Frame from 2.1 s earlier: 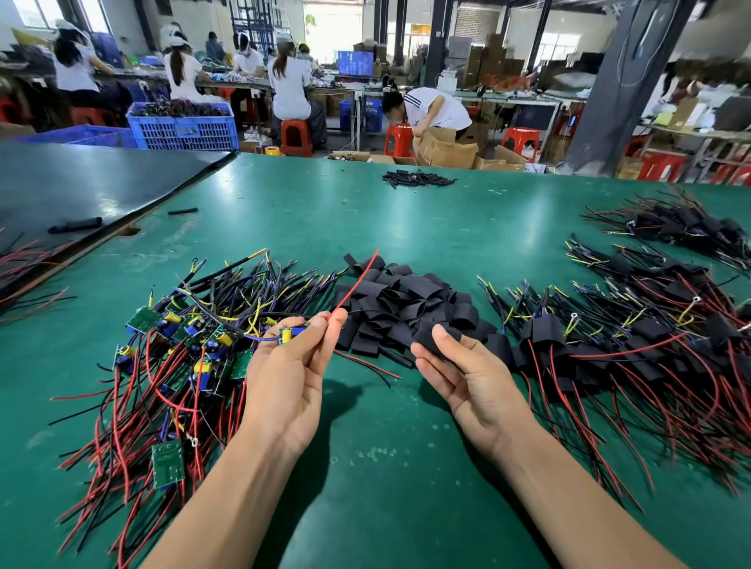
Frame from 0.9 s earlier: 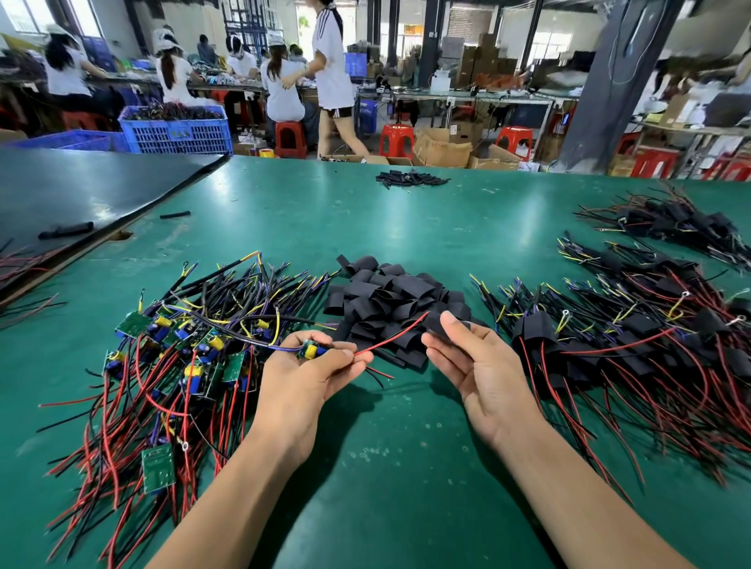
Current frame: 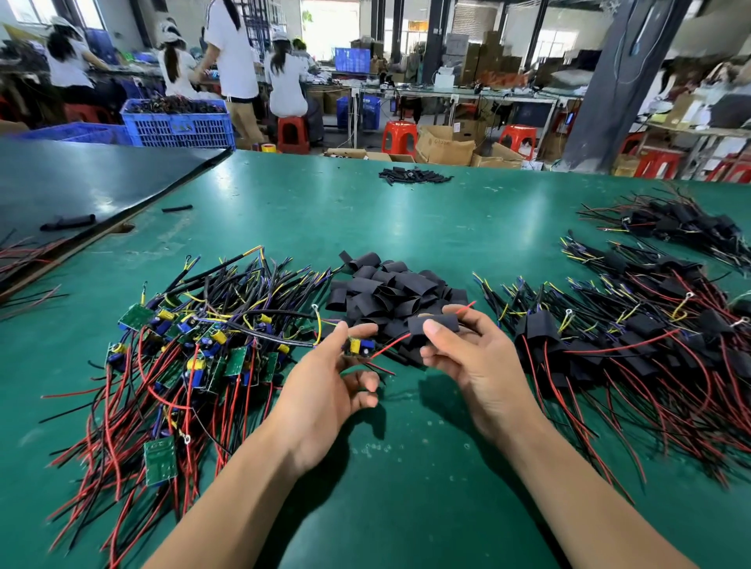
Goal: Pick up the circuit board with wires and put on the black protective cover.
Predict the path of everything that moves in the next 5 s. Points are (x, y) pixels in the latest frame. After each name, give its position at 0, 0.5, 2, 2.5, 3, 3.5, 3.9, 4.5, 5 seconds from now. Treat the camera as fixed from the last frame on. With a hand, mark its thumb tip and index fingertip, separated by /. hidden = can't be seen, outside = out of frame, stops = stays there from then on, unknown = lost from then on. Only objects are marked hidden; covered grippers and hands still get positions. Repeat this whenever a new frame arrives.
small circuit board with wires: (360, 346) (381, 340) (384, 337) (385, 341) (382, 341) (387, 336) (384, 341) (383, 350) (382, 358)
black heat-shrink sleeve: (433, 326) (416, 336) (410, 334) (412, 335) (410, 338) (409, 336) (400, 341) (398, 348) (403, 361)
left hand: (348, 325)/(381, 329) (378, 337)/(380, 330) (374, 343)/(374, 332) (380, 352)/(378, 336) (377, 357)/(377, 338) (384, 344)/(376, 327) (373, 349)/(375, 334) (373, 350)/(373, 346) (369, 337)/(365, 355)
right hand: (430, 328)/(442, 308) (413, 342)/(413, 327) (398, 345)/(407, 318) (406, 337)/(404, 315) (421, 326)/(403, 333) (422, 326)/(406, 326) (419, 329)/(402, 328) (410, 334)/(404, 329) (403, 334)/(400, 357)

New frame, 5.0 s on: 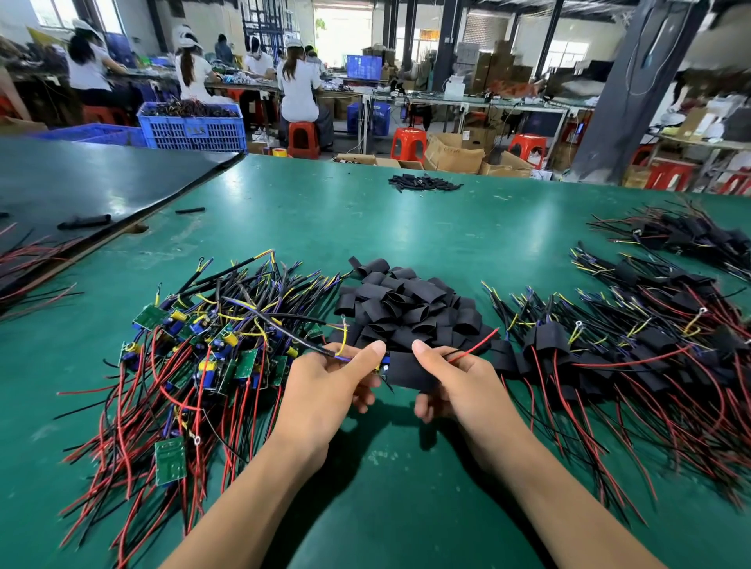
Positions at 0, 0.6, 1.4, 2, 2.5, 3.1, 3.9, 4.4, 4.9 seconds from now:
small circuit board with wires: (391, 366) (378, 347) (392, 346) (383, 343) (387, 347) (383, 349) (374, 339) (382, 346) (383, 348)
black heat-shrink sleeve: (412, 370) (398, 347) (411, 345) (401, 343) (412, 348) (405, 350) (394, 338) (398, 345) (402, 351)
left hand: (378, 344)/(374, 363) (368, 331)/(376, 350) (381, 351)/(384, 350) (374, 346)/(378, 342) (381, 352)/(386, 350) (375, 356)/(379, 343) (368, 345)/(364, 330) (371, 346)/(373, 338) (370, 352)/(373, 339)
right hand: (412, 342)/(409, 366) (411, 337)/(402, 343) (428, 326)/(400, 351) (419, 340)/(406, 334) (408, 347)/(406, 341) (415, 343)/(414, 322) (414, 347)/(414, 345) (418, 349)/(419, 350) (416, 354)/(416, 359)

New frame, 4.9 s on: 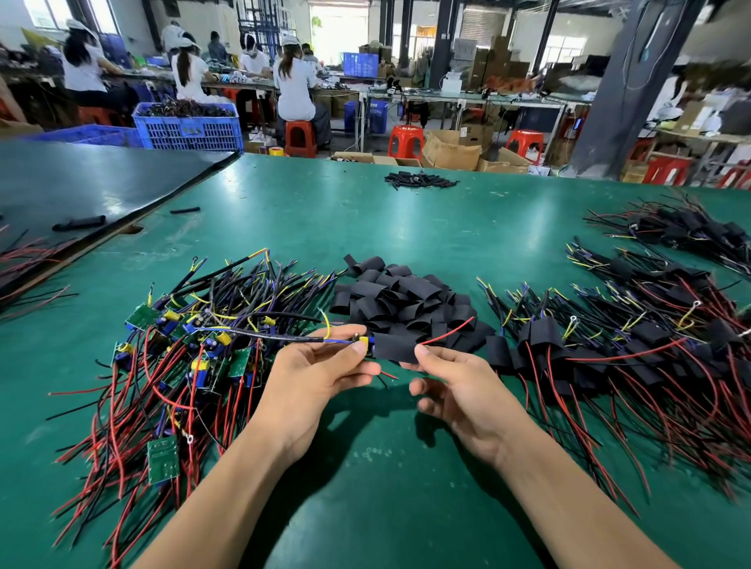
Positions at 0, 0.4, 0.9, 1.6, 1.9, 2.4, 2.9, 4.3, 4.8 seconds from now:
small circuit board with wires: (377, 345) (380, 349) (382, 340) (397, 344) (394, 346) (381, 344) (380, 340) (389, 340) (402, 350)
black heat-shrink sleeve: (395, 347) (392, 350) (396, 340) (414, 340) (412, 341) (397, 343) (395, 339) (391, 340) (406, 352)
left hand: (363, 348)/(366, 336) (362, 349)/(365, 340) (370, 350)/(367, 339) (382, 354)/(387, 335) (381, 361)/(381, 347) (368, 351)/(367, 341) (367, 348)/(369, 333) (371, 348)/(375, 338) (385, 358)/(388, 327)
right hand: (410, 350)/(409, 355) (412, 349)/(408, 355) (413, 340)/(401, 347) (428, 333)/(413, 336) (430, 334)/(420, 332) (422, 339)/(409, 337) (419, 336)/(400, 327) (413, 342)/(399, 323) (414, 355)/(404, 369)

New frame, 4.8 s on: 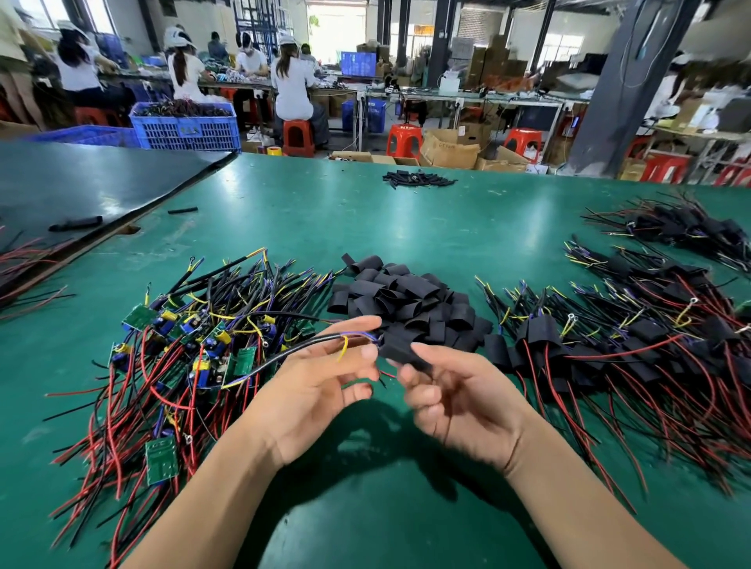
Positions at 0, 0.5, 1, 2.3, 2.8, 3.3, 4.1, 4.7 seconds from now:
small circuit board with wires: (399, 350) (459, 293) hidden hidden hidden hidden hidden hidden
black heat-shrink sleeve: (402, 351) (460, 294) (491, 345) stops
left hand: (382, 357)/(385, 327) (368, 361)/(372, 354) (371, 365)/(377, 363) (306, 358)/(296, 350) (335, 360)/(319, 317) (330, 343)/(281, 294) (326, 346)/(319, 323) (348, 373)/(349, 358)
right hand: (411, 354)/(401, 368) (460, 307)/(440, 300) (515, 330)/(471, 326) (397, 355)/(388, 365) stops

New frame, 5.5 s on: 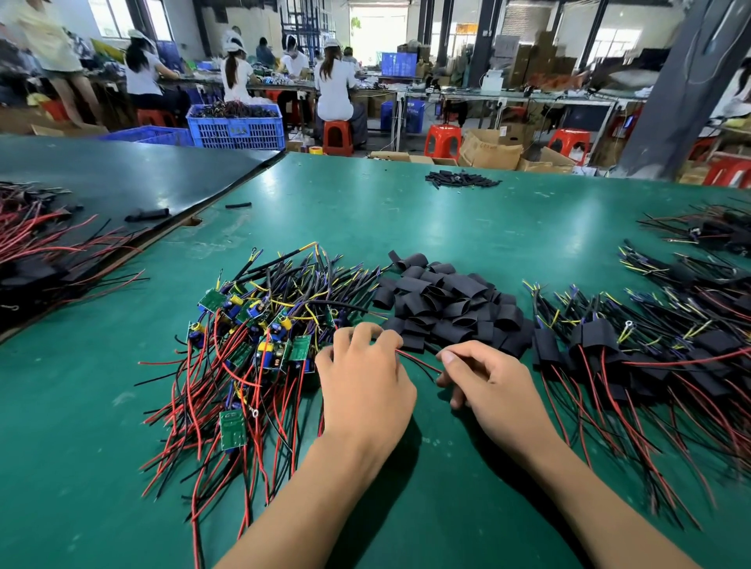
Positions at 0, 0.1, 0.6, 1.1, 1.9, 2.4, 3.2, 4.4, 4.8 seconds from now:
small circuit board with wires: (338, 319) (338, 319) (342, 317) (416, 349) (483, 356) (478, 352) (384, 335) (365, 336) (362, 335)
left hand: (390, 357)/(399, 341) (390, 356)/(403, 345) (380, 360)/(399, 340) (443, 358)/(479, 344) (471, 340)/(479, 372) (453, 354)/(464, 345) (386, 339)/(376, 325) (381, 342)/(361, 325) (377, 339)/(359, 325)
right hand: (446, 355)/(438, 362) (446, 355)/(438, 362) (445, 357)/(438, 361) (430, 365)/(418, 342) (517, 301)/(529, 353) (484, 319)/(475, 347) (455, 370)/(458, 346) (481, 349)/(479, 357) (462, 380)/(470, 357)

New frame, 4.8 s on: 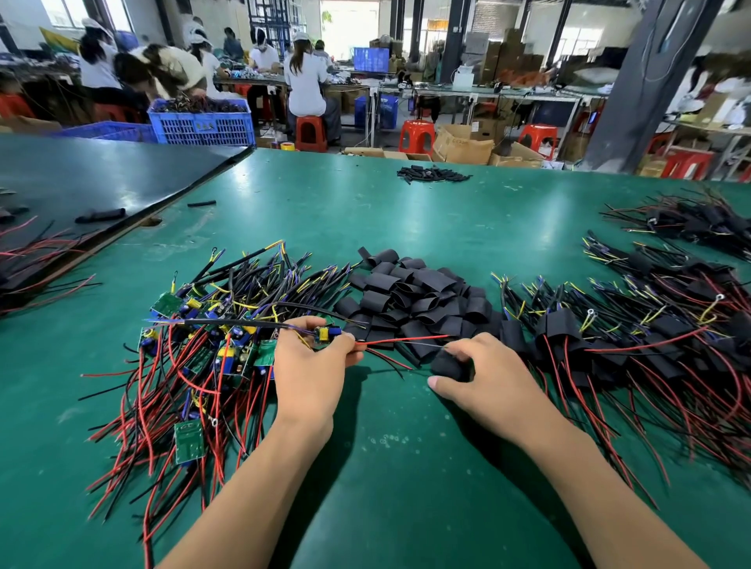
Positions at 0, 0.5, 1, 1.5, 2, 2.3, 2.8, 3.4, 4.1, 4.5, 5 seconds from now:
small circuit board with wires: (329, 334) (326, 333) (331, 332) (362, 341) (387, 354) (392, 348) (373, 335) (388, 333) (403, 323) stops
black heat-shrink sleeve: (451, 366) (456, 357) (460, 351) (434, 358) (417, 363) (418, 353) (401, 336) (415, 332) (433, 320) (434, 321) (429, 325)
left hand: (345, 338)/(325, 324) (341, 335)/(321, 323) (345, 336)/(327, 321) (379, 350)/(360, 329) (396, 339)/(403, 349) (381, 330)/(396, 340) (390, 335)/(377, 325) (400, 329)/(403, 331) (389, 325)/(399, 322) (393, 326)/(402, 327) (399, 330)/(410, 345)
right hand: (432, 375)/(441, 351) (444, 370)/(443, 358) (447, 362)/(449, 345) (427, 374)/(421, 343) (409, 379)/(409, 354) (410, 367)/(408, 338) (410, 351)/(422, 347) (424, 338)/(417, 317) (448, 323)/(430, 317) (449, 320)/(426, 323) (443, 314)/(411, 322)

